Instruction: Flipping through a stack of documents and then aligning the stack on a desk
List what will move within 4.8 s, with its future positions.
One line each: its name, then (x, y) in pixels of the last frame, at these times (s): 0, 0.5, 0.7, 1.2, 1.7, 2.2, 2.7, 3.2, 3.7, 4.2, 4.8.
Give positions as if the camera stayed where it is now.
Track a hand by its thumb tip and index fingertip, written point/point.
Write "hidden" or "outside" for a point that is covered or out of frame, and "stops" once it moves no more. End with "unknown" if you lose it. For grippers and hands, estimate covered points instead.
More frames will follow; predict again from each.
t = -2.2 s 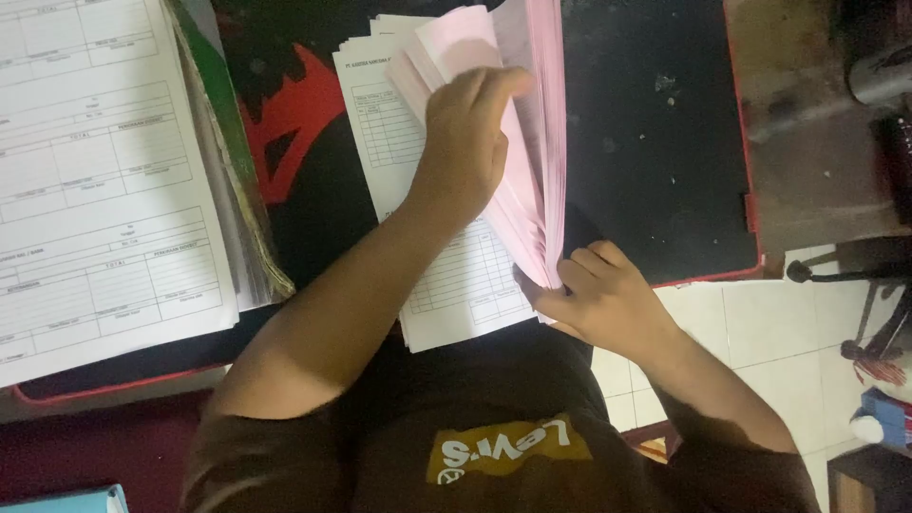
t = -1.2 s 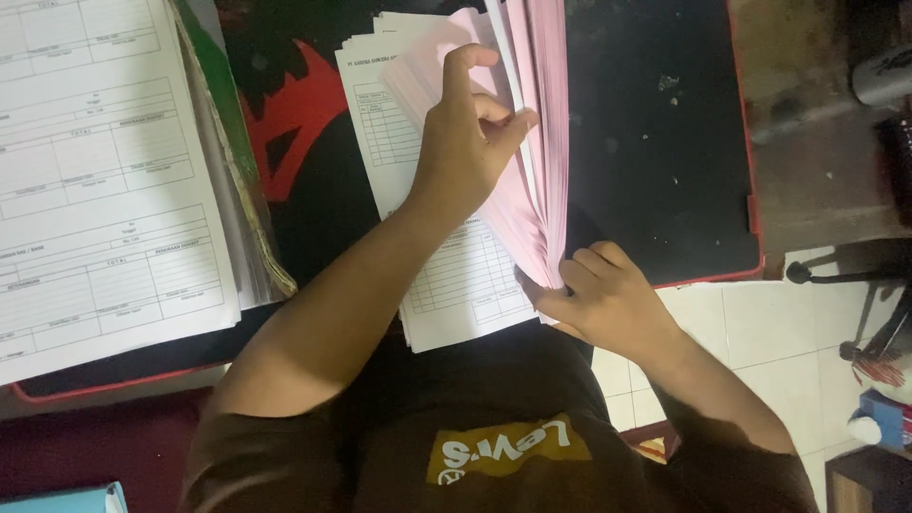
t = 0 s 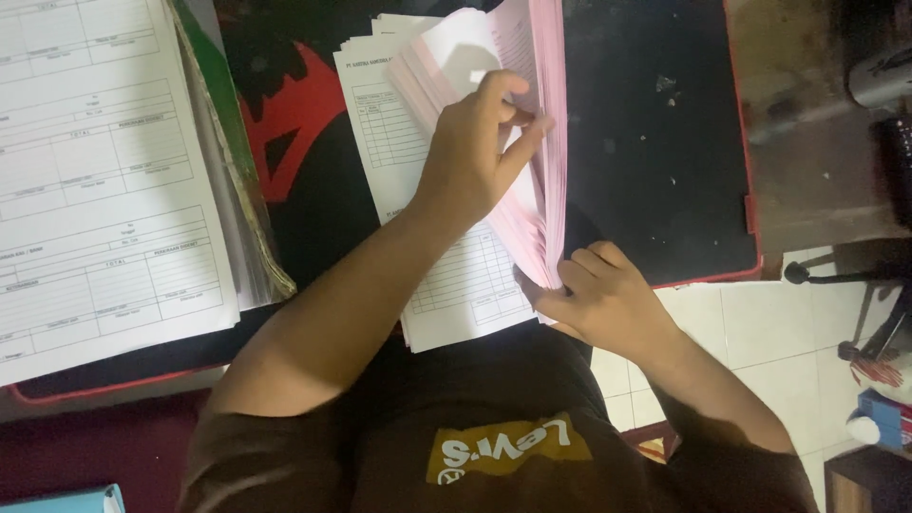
left hand: (553, 126)/(534, 97) (542, 124)/(502, 52) (540, 120)/(506, 61) (525, 124)/(524, 115) (517, 120)/(517, 99) (561, 131)/(530, 91) (537, 123)/(501, 56) (537, 119)/(508, 69) (533, 120)/(519, 83) (549, 125)/(533, 118) (506, 134)/(525, 107)

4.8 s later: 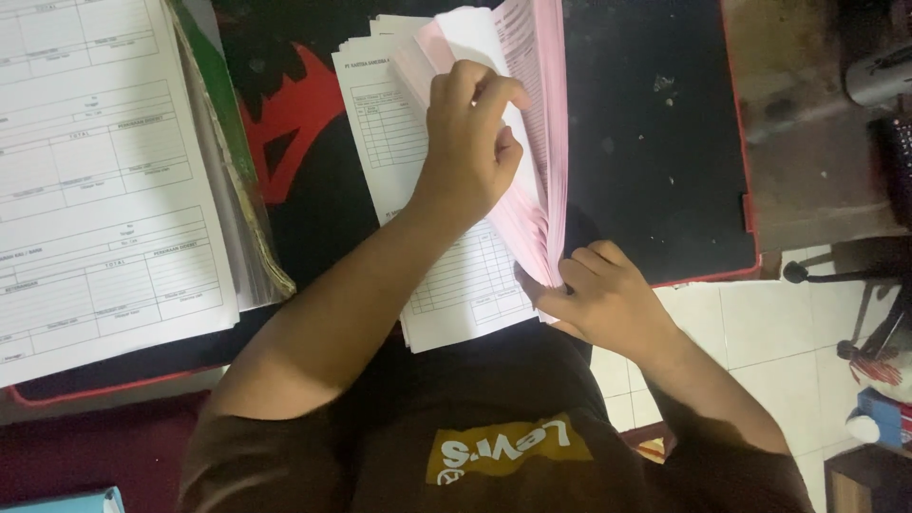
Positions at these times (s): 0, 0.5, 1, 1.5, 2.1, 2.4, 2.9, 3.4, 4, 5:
left hand: (505, 133)/(523, 106) (551, 129)/(526, 88) (542, 122)/(510, 78) (532, 121)/(510, 81) (518, 132)/(528, 122) (534, 136)/(528, 133) (556, 134)/(526, 87) (536, 123)/(490, 45) (532, 118)/(489, 46) (528, 122)/(528, 109)

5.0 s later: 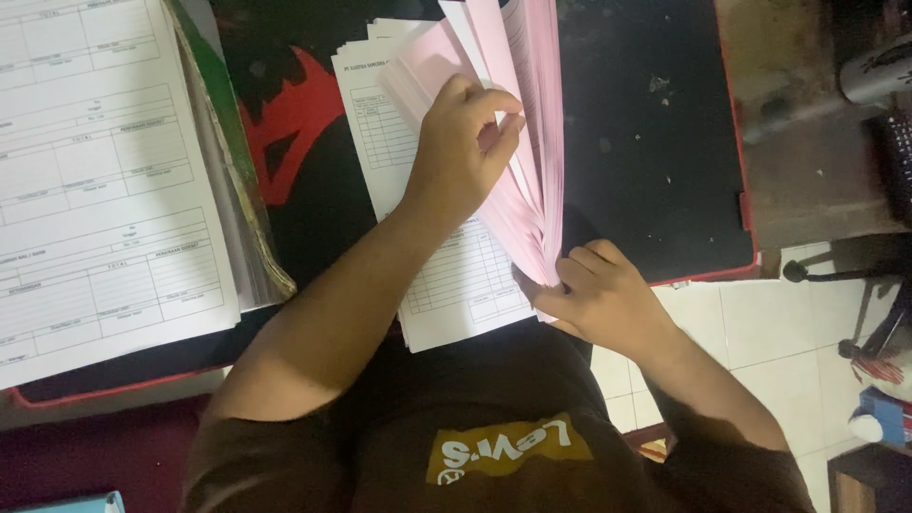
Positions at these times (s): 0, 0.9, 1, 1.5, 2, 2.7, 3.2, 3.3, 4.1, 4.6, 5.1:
left hand: (524, 122)/(524, 110) (540, 124)/(503, 45) (536, 126)/(495, 41) (533, 121)/(493, 65) (531, 118)/(499, 66) (530, 119)/(496, 63) (528, 120)/(504, 73) (527, 121)/(522, 103) (500, 137)/(522, 142) (534, 131)/(510, 69) (536, 126)/(493, 70)

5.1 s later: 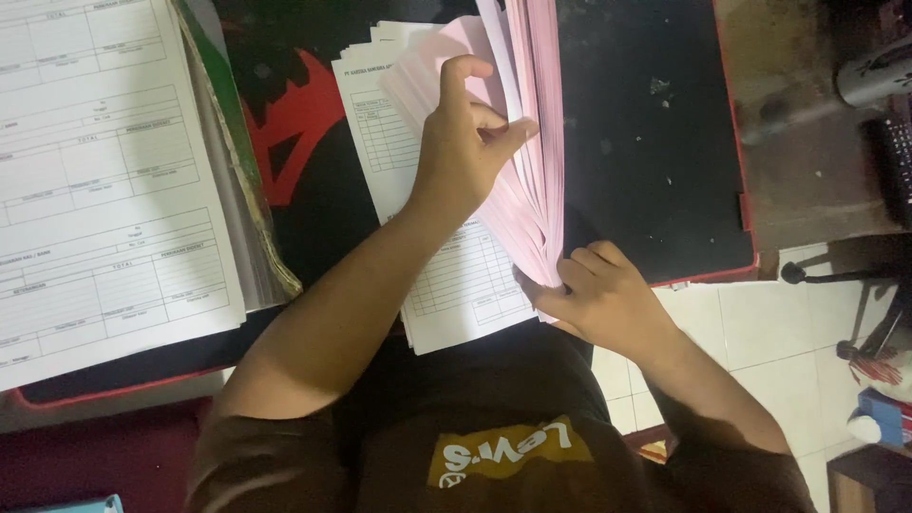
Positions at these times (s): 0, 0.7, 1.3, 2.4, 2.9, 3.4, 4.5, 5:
left hand: (537, 128)/(495, 72) (535, 124)/(500, 74) (496, 144)/(529, 99) (538, 125)/(508, 81) (534, 119)/(511, 94) (525, 140)/(543, 116) (539, 123)/(508, 82) (534, 117)/(510, 82)

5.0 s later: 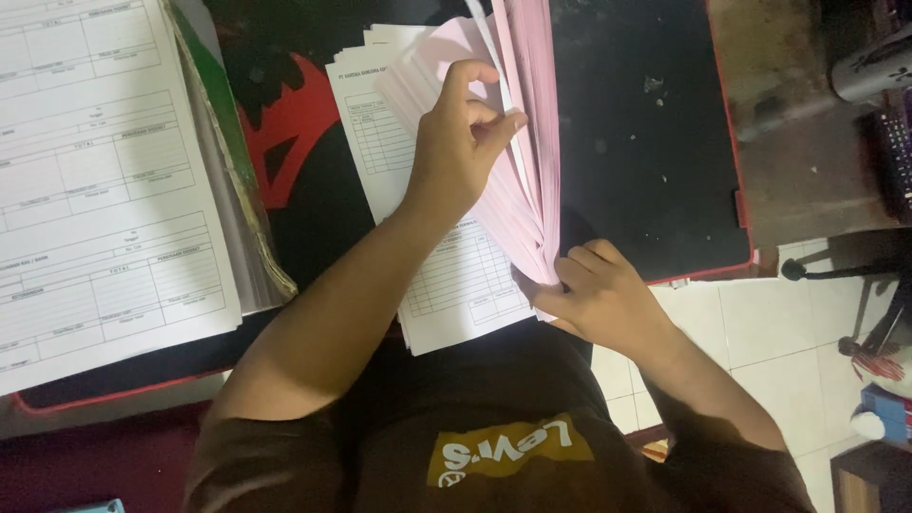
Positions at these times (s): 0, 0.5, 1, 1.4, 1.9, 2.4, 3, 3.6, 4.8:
left hand: (526, 117)/(501, 82) (497, 138)/(519, 99) (543, 132)/(518, 80) (527, 127)/(491, 57) (531, 122)/(495, 68) (523, 125)/(512, 95) (518, 133)/(523, 117) (543, 131)/(516, 111) (534, 126)/(504, 69)

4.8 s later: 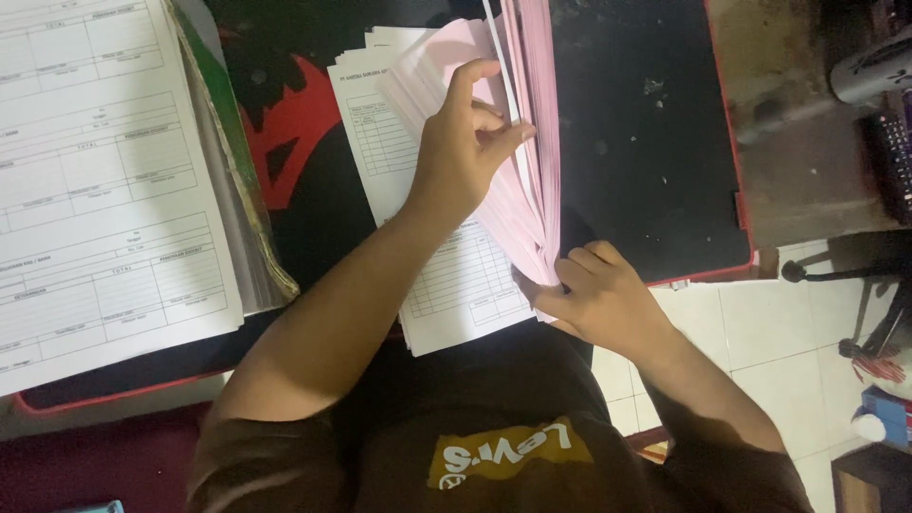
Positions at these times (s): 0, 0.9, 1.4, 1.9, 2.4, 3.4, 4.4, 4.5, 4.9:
left hand: (534, 127)/(504, 71) (535, 132)/(503, 67) (534, 131)/(503, 67) (535, 130)/(503, 64) (516, 141)/(529, 119) (537, 132)/(507, 71) (517, 140)/(533, 119) (515, 134)/(529, 115) (533, 135)/(516, 80)

